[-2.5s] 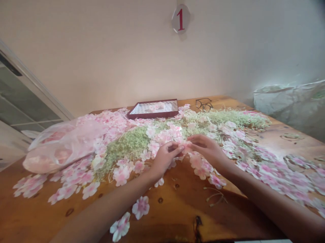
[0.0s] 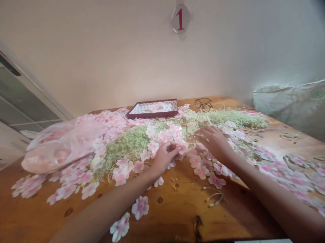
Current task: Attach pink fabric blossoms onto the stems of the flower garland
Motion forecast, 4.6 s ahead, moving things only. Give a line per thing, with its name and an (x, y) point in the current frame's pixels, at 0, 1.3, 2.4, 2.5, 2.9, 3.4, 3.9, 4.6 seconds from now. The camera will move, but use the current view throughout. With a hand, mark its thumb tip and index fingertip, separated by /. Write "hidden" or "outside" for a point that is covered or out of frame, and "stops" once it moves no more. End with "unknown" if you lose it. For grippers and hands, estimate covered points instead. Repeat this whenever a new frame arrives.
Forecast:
small pink fabric blossom: (182, 148) (183, 147) (184, 147) (188, 149) (185, 146) (186, 145) (189, 142) (188, 143)
left hand: (182, 147)/(179, 148) (182, 147)/(181, 148) (184, 150)/(185, 150) (184, 150)/(186, 149) (183, 147)/(183, 148) (183, 147)/(183, 147) (176, 176)/(181, 177) (182, 148)/(183, 143)
right hand: (199, 137)/(196, 136) (188, 148)/(185, 145) (185, 149)/(182, 142) (184, 152)/(182, 146) (184, 152)/(184, 149) (188, 147)/(189, 148) (189, 143)/(191, 145) (188, 145)/(188, 146)

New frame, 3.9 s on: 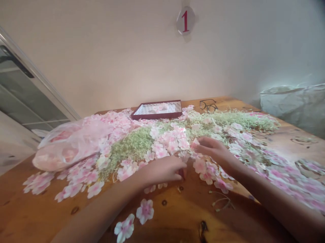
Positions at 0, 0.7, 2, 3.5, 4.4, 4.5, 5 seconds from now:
small pink fabric blossom: (194, 144) (194, 145) (193, 148) (200, 141) (186, 141) (185, 140) (196, 143)
left hand: (181, 178)/(185, 180) (188, 150)/(188, 145) (184, 154)/(187, 156) (188, 149)/(191, 155) (184, 141)/(184, 139) (183, 142)/(183, 137) (190, 150)/(191, 151)
right hand: (194, 145)/(196, 147) (194, 147)/(193, 148) (193, 148)/(194, 149) (200, 143)/(199, 144) (194, 157)/(194, 158) (193, 158)/(193, 160) (196, 150)/(198, 150)

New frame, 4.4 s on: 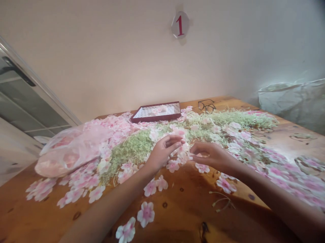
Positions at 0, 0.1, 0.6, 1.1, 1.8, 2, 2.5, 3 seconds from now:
small pink fabric blossom: (184, 142) (183, 141) (194, 144) (193, 145) (194, 146) (193, 146) stops
left hand: (182, 143)/(182, 140) (182, 144)/(181, 139) (188, 151)/(190, 153) (189, 152)/(190, 153) (187, 148)/(188, 150) (188, 149)/(189, 150) (189, 150)/(189, 153) (187, 148)/(188, 151)
right hand: (192, 158)/(192, 159) (191, 159)/(191, 161) (194, 151)/(196, 151) (194, 148)/(196, 150) (193, 148)/(197, 148) (194, 148)/(197, 149) (193, 150)/(194, 152) (191, 149)/(192, 149)

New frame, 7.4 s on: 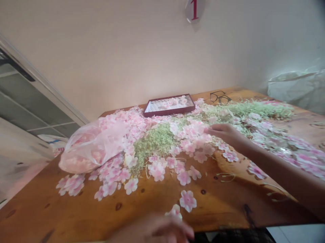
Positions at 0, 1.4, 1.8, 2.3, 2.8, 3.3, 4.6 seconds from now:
right hand: (205, 131)/(212, 138) (201, 148)/(202, 152) (202, 147)/(202, 152) (225, 120)/(220, 120) (220, 133)/(220, 135) (203, 137)/(200, 135) (197, 144)/(198, 150)

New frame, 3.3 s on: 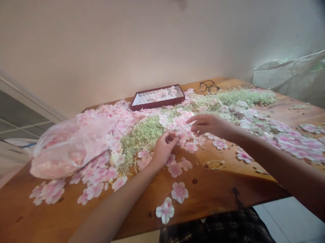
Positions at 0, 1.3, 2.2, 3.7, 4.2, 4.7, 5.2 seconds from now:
small pink fabric blossom: (181, 137) (184, 136) (193, 127) (188, 137) stops
left hand: (180, 137)/(177, 137) (183, 138)/(182, 136) (195, 148)/(195, 144) (186, 139)/(184, 134) (184, 140)/(185, 138) stops
right hand: (193, 128)/(189, 126) (186, 135)/(188, 141) (193, 129)/(195, 131) (191, 137)/(190, 136) (191, 138)/(191, 139) (191, 137)/(192, 137) (192, 137)/(193, 136)

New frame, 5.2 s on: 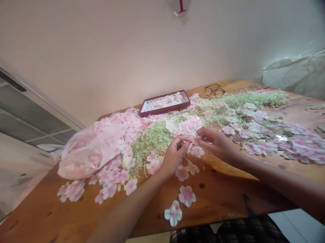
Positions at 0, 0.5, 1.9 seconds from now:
left hand: (189, 142)/(191, 142) (191, 143)/(190, 144) (193, 146)/(190, 149)

